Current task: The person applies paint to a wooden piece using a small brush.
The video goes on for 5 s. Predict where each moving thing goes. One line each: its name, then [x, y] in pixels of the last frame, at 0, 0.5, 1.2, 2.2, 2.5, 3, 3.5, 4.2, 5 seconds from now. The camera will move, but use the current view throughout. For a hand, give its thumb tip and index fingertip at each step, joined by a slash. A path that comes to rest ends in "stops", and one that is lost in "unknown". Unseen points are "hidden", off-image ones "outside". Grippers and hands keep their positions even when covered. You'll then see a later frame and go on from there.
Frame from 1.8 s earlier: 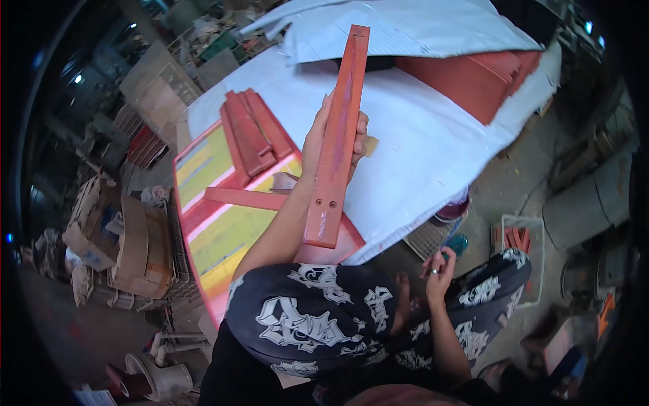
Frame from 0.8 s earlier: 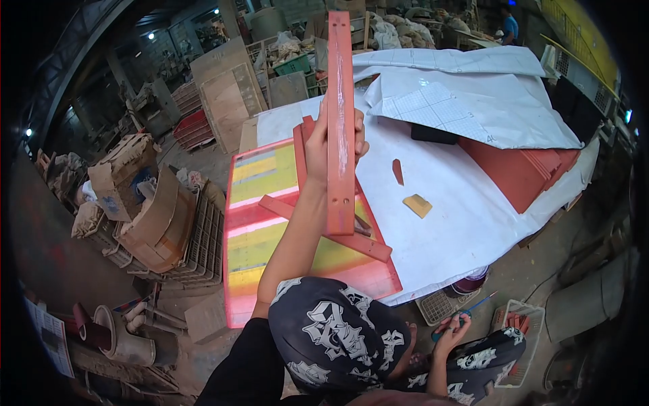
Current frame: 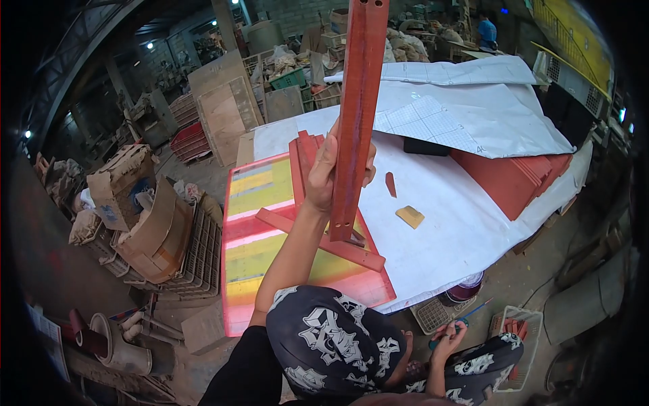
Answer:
long red wooden slat with holes: [358, 122] [396, 154] [430, 230] [436, 253] [435, 249] [430, 259] [423, 265] [430, 261] [429, 262]
small blue paintbrush: [464, 317] [470, 311] [476, 295] hidden hidden [468, 296] [479, 293] [493, 275] [478, 269]
left hand: [325, 135]/[362, 110] [374, 152]/[396, 138] [418, 221]/[431, 222] [427, 246]/[437, 250] [426, 243]/[438, 244] [428, 245]/[439, 247] [427, 246]/[438, 250] [430, 247]/[437, 254] [431, 247]/[434, 255]
right hand: [454, 324]/[455, 322] [465, 319]/[465, 320] [483, 301]/[485, 300] [467, 293]/[468, 292] [475, 290]/[476, 294] [479, 297]/[480, 298] [489, 298]/[489, 300] [507, 297]/[508, 293] [495, 289]/[497, 285]

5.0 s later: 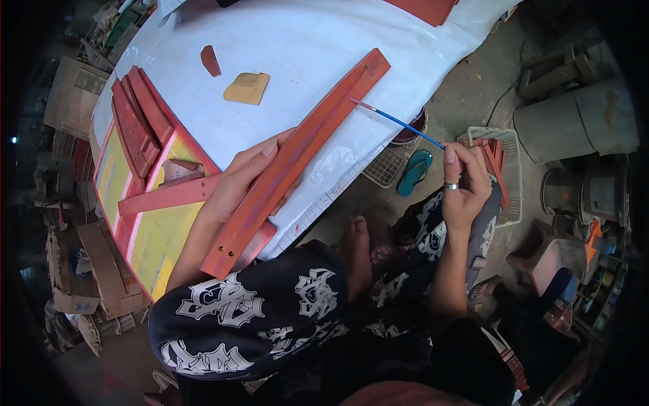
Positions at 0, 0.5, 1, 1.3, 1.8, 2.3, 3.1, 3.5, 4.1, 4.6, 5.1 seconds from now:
right hand: [447, 154]/[447, 144] [447, 152]/[448, 144] [447, 152]/[447, 146] [446, 151]/[448, 146] [447, 149]/[447, 147] [444, 152]/[443, 150] [441, 151]/[437, 149] [440, 150]/[435, 150] [441, 149]/[436, 150] [448, 143]/[442, 142] [446, 141]/[440, 141]

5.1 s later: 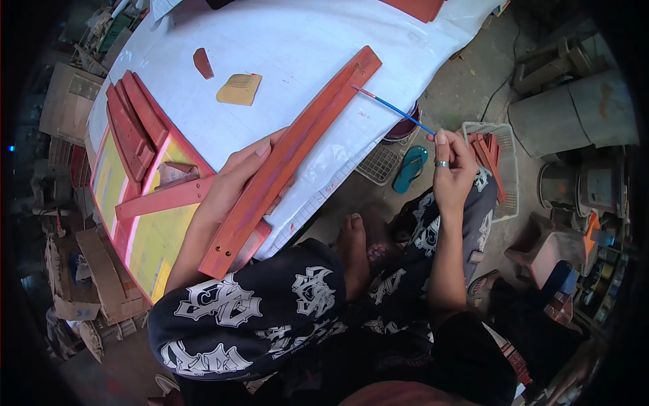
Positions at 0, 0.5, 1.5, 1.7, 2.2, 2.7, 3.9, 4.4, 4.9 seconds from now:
small blue paintbrush: [398, 110] [395, 113] [397, 118] [398, 117] [414, 109] [398, 115] stops
right hand: [439, 136]/[433, 136] [437, 136]/[430, 135] [440, 141]/[433, 143] [442, 139]/[435, 140] [452, 142]/[444, 140] [438, 139]/[431, 141] stops

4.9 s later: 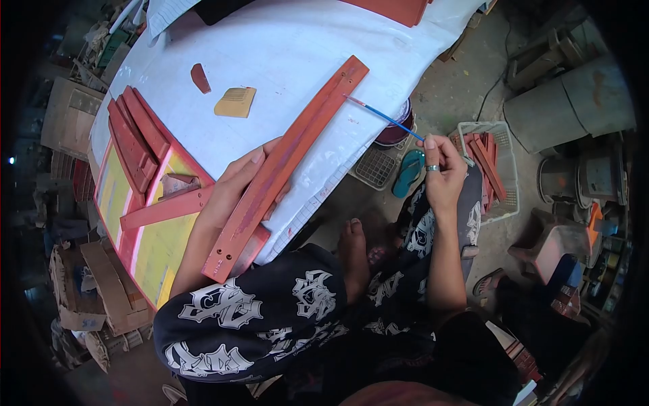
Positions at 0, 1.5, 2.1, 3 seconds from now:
long red wooden slat with holes: [281, 164] [279, 167] [278, 167] [83, 187]
small blue paintbrush: [387, 118] [390, 116] [408, 108] [442, 105]
left hand: [261, 147]/[292, 143] [261, 149]/[292, 144] [258, 149]/[290, 141] [63, 174]/[67, 155]
right hand: [428, 141]/[422, 142] [428, 140]/[420, 142] [443, 138]/[435, 137] [461, 137]/[452, 131]

